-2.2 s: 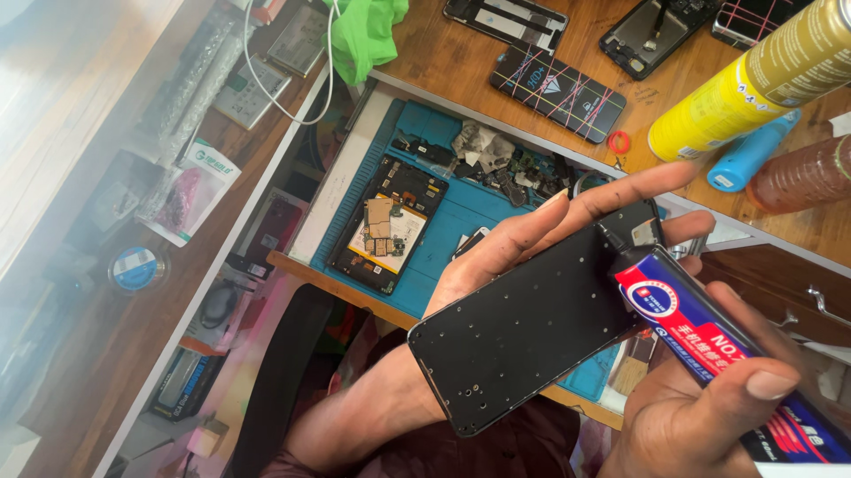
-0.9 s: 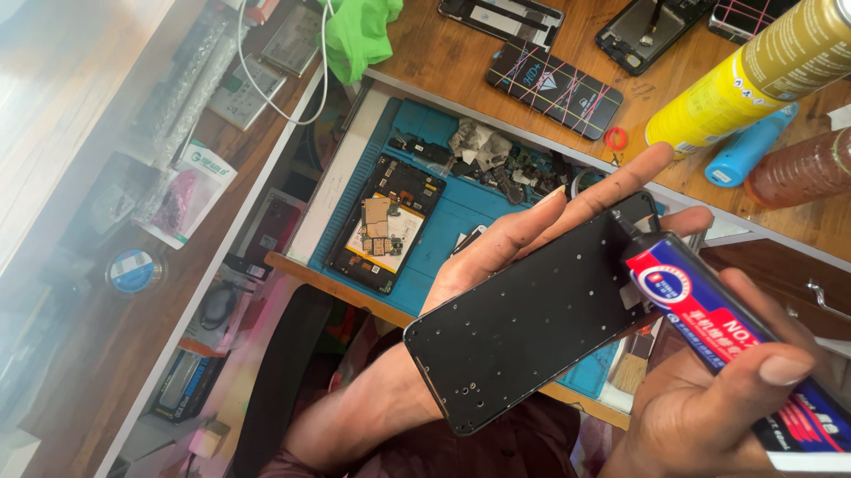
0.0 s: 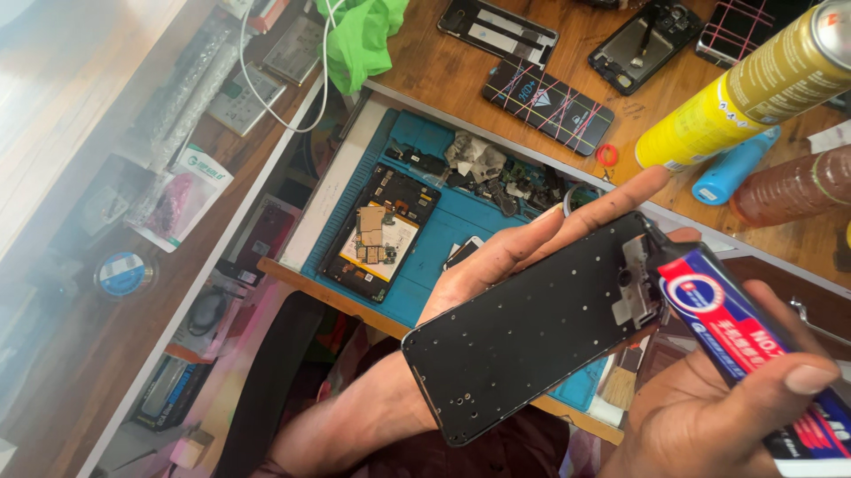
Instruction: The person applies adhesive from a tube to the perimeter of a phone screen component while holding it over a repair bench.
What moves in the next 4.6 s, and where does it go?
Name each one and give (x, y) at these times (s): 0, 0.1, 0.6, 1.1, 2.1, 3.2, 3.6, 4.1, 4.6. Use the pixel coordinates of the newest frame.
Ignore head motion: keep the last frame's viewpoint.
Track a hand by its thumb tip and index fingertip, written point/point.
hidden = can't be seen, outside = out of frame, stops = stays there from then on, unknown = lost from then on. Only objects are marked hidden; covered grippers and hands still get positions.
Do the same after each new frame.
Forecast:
black phone frame: (532, 328) (529, 325) (550, 336) (554, 348) (532, 344) (507, 325) (510, 327) stops
blue and red adhesive tube: (751, 352) (769, 338) (827, 313) (838, 312) (847, 363) (707, 374) (707, 371) (707, 370) (702, 377)
left hand: (549, 203)/(651, 182) (546, 203)/(645, 183) (565, 223)/(662, 210) (558, 239)/(655, 253) (553, 204)/(677, 172) (556, 197)/(664, 199) (562, 198)/(678, 183) (556, 205)/(661, 191) (561, 206)/(675, 187)
right hand: (757, 365)/(732, 319) (784, 363)/(743, 317) outside/(788, 320) (817, 339)/(744, 300) (762, 360)/(703, 318) (756, 405)/(743, 329) (741, 398)/(732, 331) (730, 402)/(725, 332) (733, 404)/(730, 340)

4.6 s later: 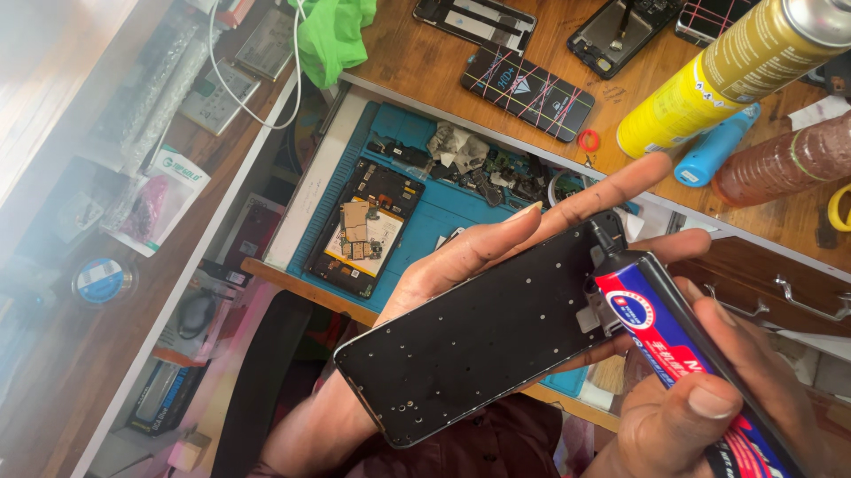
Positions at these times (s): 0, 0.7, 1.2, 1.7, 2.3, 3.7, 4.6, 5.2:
left hand: (529, 199)/(649, 175) (534, 201)/(655, 173) (548, 194)/(658, 170) (526, 207)/(640, 172) (520, 206)/(624, 185) (522, 208)/(627, 183) (524, 207)/(620, 173) (523, 213)/(608, 178)

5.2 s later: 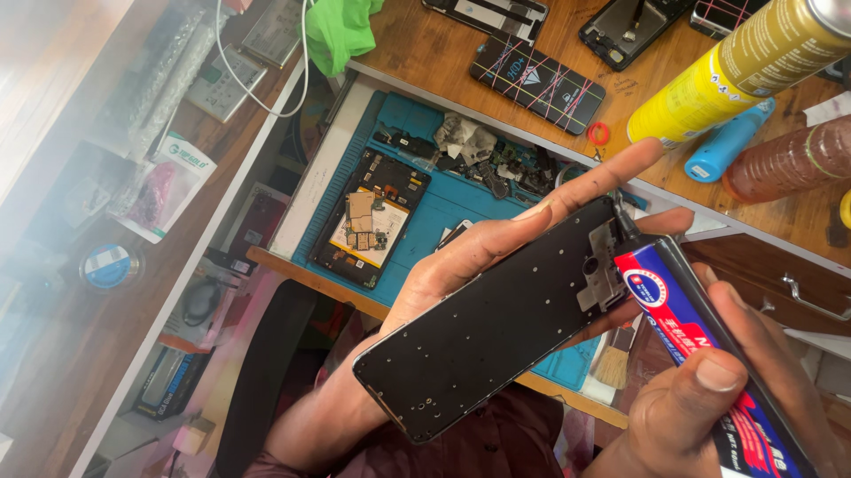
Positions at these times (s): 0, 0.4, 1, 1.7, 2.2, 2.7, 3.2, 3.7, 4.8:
left hand: (538, 202)/(625, 169) (532, 201)/(609, 167) (529, 206)/(620, 154) (530, 208)/(618, 161) (540, 208)/(621, 165) (541, 209)/(622, 157) (547, 199)/(618, 144) (552, 196)/(622, 140) (547, 204)/(621, 147)

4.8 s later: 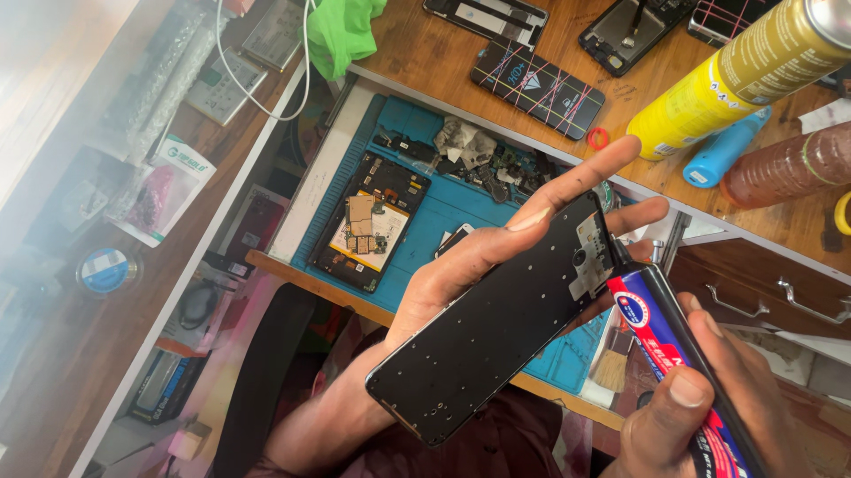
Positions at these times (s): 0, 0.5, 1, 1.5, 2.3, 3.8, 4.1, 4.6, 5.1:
black phone frame: (491, 319) (511, 325) (560, 311) (565, 320) (572, 322) stops
blue and red adhesive tube: (677, 368) (768, 343) (719, 330) (707, 342) (675, 353) (674, 357) (676, 358) (667, 364) (678, 359)
left hand: (545, 212)/(618, 155) (541, 255)/(601, 187) (561, 314)/(553, 160) (453, 238)/(577, 178) (481, 233)/(605, 186) (479, 240)/(605, 195) stops
right hand: (694, 382)/(704, 343) (831, 372)/(765, 327) (783, 389)/(684, 317) (733, 364)/(705, 297) (684, 363)/(681, 306) (699, 369)/(700, 303) (694, 380)/(701, 315) (671, 288)/(622, 256) (715, 376)/(710, 311)

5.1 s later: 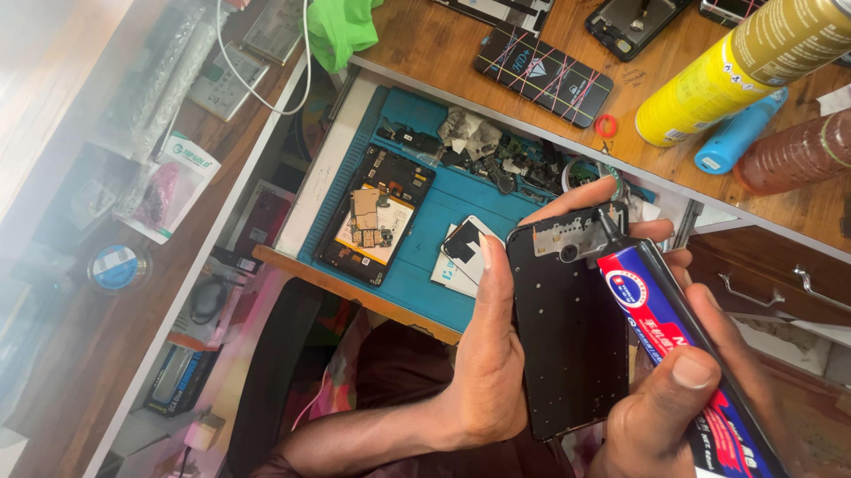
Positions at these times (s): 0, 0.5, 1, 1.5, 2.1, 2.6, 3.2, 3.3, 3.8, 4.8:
black phone frame: (569, 321) (570, 323) (570, 324) (567, 324) (568, 322) (567, 318) (569, 317) (568, 318) (565, 314) (608, 311)
blue and red adhesive tube: (682, 352) (681, 354) (690, 353) (688, 352) (687, 351) (690, 349) (691, 351) (689, 351) (681, 351) (821, 306)
left hand: (475, 236)/(605, 185) (474, 239)/(603, 187) (476, 240)/(607, 185) (474, 239)/(599, 185) (472, 239)/(597, 187) (472, 239)/(597, 185) (476, 251)/(595, 190) (475, 252)/(594, 191) (471, 249)/(588, 184) (467, 211)/(568, 140)
right hand: (719, 368)/(716, 302) (693, 382)/(696, 317) (710, 374)/(705, 304) (705, 371)/(704, 313) (703, 375)/(700, 316) (705, 370)/(715, 316) (702, 379)/(707, 316) (709, 373)/(714, 312) (696, 363)/(702, 311) outside/(793, 262)

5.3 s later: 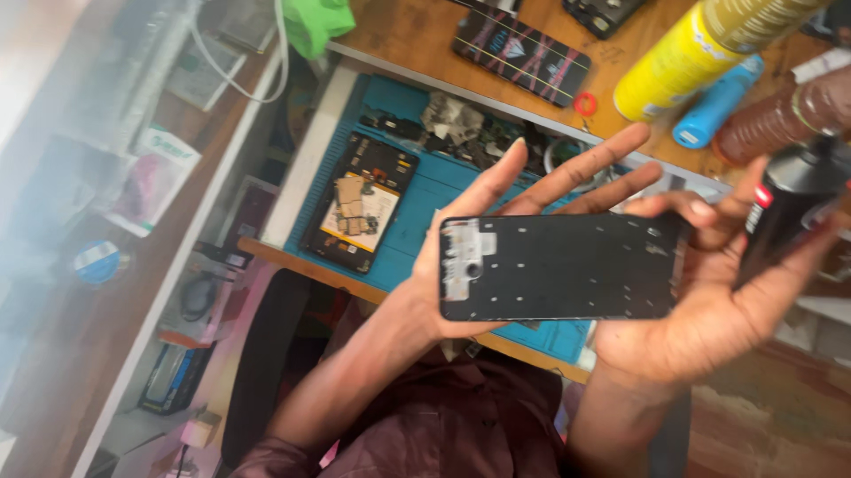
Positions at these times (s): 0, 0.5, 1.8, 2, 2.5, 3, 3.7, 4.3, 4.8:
black phone frame: (560, 267) (516, 264) (557, 242) (558, 238) (558, 241) (561, 245) (557, 244) (557, 250) (562, 241)
blue and red adhesive tube: (787, 206) (810, 212) (588, 339) (585, 334) (602, 335) (594, 337) (583, 333) (583, 340) (593, 332)
left hand: (511, 138)/(628, 145) (467, 168)/(566, 163) (520, 151)/(614, 159) (521, 155)/(614, 164) (522, 159)/(617, 163) (526, 162)/(620, 164) (523, 160)/(616, 162) (536, 140)/(646, 142) (529, 157)/(622, 162)
right hand: (823, 261)/(770, 208) (830, 258)/(779, 206) (561, 320)/(575, 266) (547, 312)/(554, 245) (590, 337)/(598, 287) (583, 338)/(595, 286) (573, 325)/(588, 285) (590, 327)/(592, 268) (576, 324)/(589, 275)

